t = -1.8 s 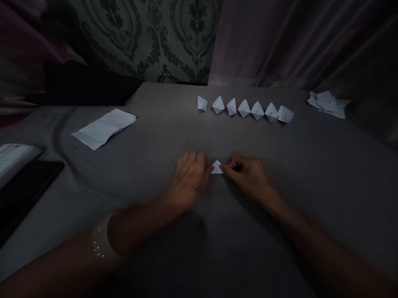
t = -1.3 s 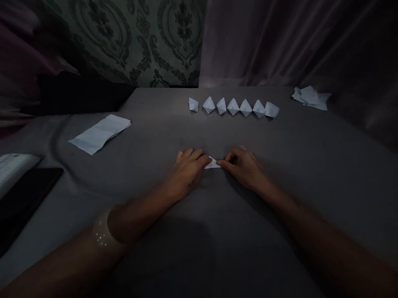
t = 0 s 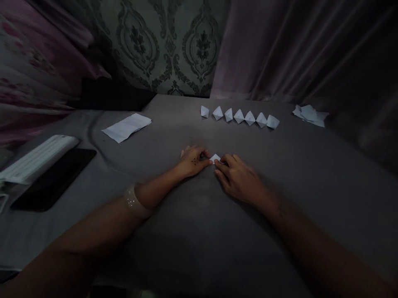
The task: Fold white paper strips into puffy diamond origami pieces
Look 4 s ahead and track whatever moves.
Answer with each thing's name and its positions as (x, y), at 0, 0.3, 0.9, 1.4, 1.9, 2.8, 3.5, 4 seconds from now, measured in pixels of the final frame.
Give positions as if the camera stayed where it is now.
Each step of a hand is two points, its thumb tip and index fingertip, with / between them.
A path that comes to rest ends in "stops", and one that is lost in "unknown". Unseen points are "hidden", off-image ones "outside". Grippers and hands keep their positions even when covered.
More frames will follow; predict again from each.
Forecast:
folded white origami paper: (215, 159) (215, 160) (218, 160) (220, 151) (234, 158) (230, 153) (229, 153) (230, 163)
left hand: (212, 162)/(209, 158) (209, 162)/(209, 159) (216, 159)/(214, 157) (220, 150)/(217, 145) (233, 158)/(226, 152) (226, 156)/(224, 154) (227, 159)/(224, 158) (230, 158)/(229, 165)
right hand: (217, 171)/(214, 165) (219, 173)/(214, 168) (219, 172)/(214, 167) (227, 160)/(223, 154) (235, 156)/(228, 156) (242, 153)/(238, 151) (232, 159)/(228, 156) (236, 165)/(229, 166)

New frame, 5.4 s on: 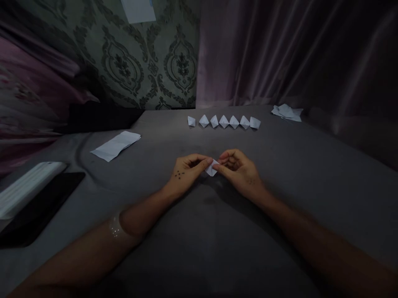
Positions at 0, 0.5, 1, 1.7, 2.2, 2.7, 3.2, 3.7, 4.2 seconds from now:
folded white origami paper: (211, 167) (212, 167) (211, 169) (206, 172) (212, 172) (213, 174) (211, 175) (211, 177) (211, 172)
left hand: (213, 161)/(213, 162) (211, 158)/(207, 166) (212, 158)/(209, 167) (212, 163)/(207, 173) (217, 170)/(215, 167) (217, 175)/(214, 173) (214, 177)/(212, 173) (212, 177)/(210, 172) (205, 174)/(207, 172)
right hand: (214, 165)/(220, 160) (204, 169)/(206, 180) (204, 172)/(204, 183) (213, 172)/(206, 175) (212, 169)/(211, 172) (214, 174)/(212, 178) (212, 174)/(211, 179) (215, 172)/(216, 180) (218, 166)/(213, 167)

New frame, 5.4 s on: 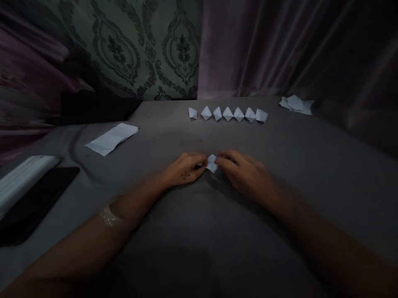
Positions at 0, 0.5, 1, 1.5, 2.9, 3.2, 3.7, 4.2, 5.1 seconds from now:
folded white origami paper: (212, 164) (214, 164) (215, 159) (217, 162) (215, 163) (214, 157) (209, 159) (207, 161) (215, 156)
left hand: (204, 168)/(207, 169) (209, 168)/(211, 166) (211, 161)/(208, 162) (214, 163)/(206, 162) (213, 152)/(206, 151) (216, 148)/(212, 163) (213, 149)/(208, 164) (204, 145)/(201, 161) (210, 145)/(208, 148)
right hand: (226, 167)/(214, 162) (228, 171)/(218, 168) (226, 163)/(220, 166) (224, 164)/(224, 166) (219, 169)/(223, 172) (216, 167)/(220, 168) (208, 173)/(212, 174) (202, 171)/(207, 177) (216, 164)/(215, 176)

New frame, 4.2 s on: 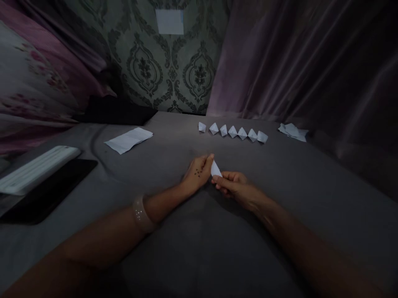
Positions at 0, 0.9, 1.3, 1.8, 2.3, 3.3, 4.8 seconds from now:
folded white origami paper: (215, 169) (222, 165) (221, 168) (220, 170) (219, 176) (223, 179) (221, 167)
left hand: (214, 155)/(208, 169) (220, 155)/(216, 158) (221, 162)/(217, 159) (218, 165)/(221, 163) (219, 167)/(221, 171) (222, 172)/(225, 175) (214, 162)/(214, 161)
right hand: (211, 177)/(214, 183) (222, 173)/(220, 184) (217, 174)/(215, 176) (223, 171)/(221, 184) (221, 171)/(218, 170) (223, 169)/(220, 170) (224, 167)/(223, 171)

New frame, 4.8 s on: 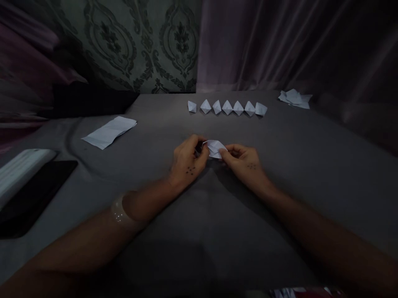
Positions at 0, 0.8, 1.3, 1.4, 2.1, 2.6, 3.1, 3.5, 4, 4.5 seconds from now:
folded white origami paper: (215, 149) (213, 160) (214, 160) (213, 160) (216, 158) (214, 158) (212, 160) (211, 159) (209, 152) (206, 155)
left hand: (206, 145)/(206, 143) (206, 157)/(208, 160) (204, 158)/(207, 161) (204, 158)/(208, 160) (212, 151)/(213, 149) (211, 155)/(211, 160) (211, 158)/(207, 164) (207, 159)/(203, 162) (206, 156)/(204, 155) (206, 145)/(206, 149)
right hand: (219, 149)/(218, 154) (220, 158)/(217, 163) (221, 159)/(218, 163) (221, 160)/(217, 163) (216, 156)/(217, 161) (214, 154)/(214, 162) (214, 159)/(214, 166) (216, 157)/(214, 156) (213, 166)/(213, 170) (211, 167)/(211, 171)

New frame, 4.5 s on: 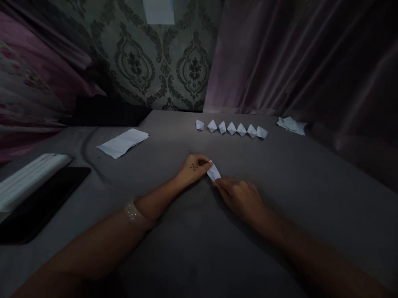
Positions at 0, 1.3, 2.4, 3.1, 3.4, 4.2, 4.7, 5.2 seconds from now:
folded white origami paper: (213, 172) (191, 123) stops
left hand: (214, 163)/(212, 167) (182, 145)/(183, 146) (181, 145)/(183, 148) (182, 145)/(183, 147) (182, 145)/(183, 147) (185, 154)/(185, 157) (147, 159)/(149, 158) (137, 146)/(126, 137)
right hand: (217, 185)/(216, 188) (191, 127)/(192, 128) (202, 128)/(201, 129) (203, 129)/(202, 128) (201, 136)/(202, 133) (209, 189)/(206, 180) stops

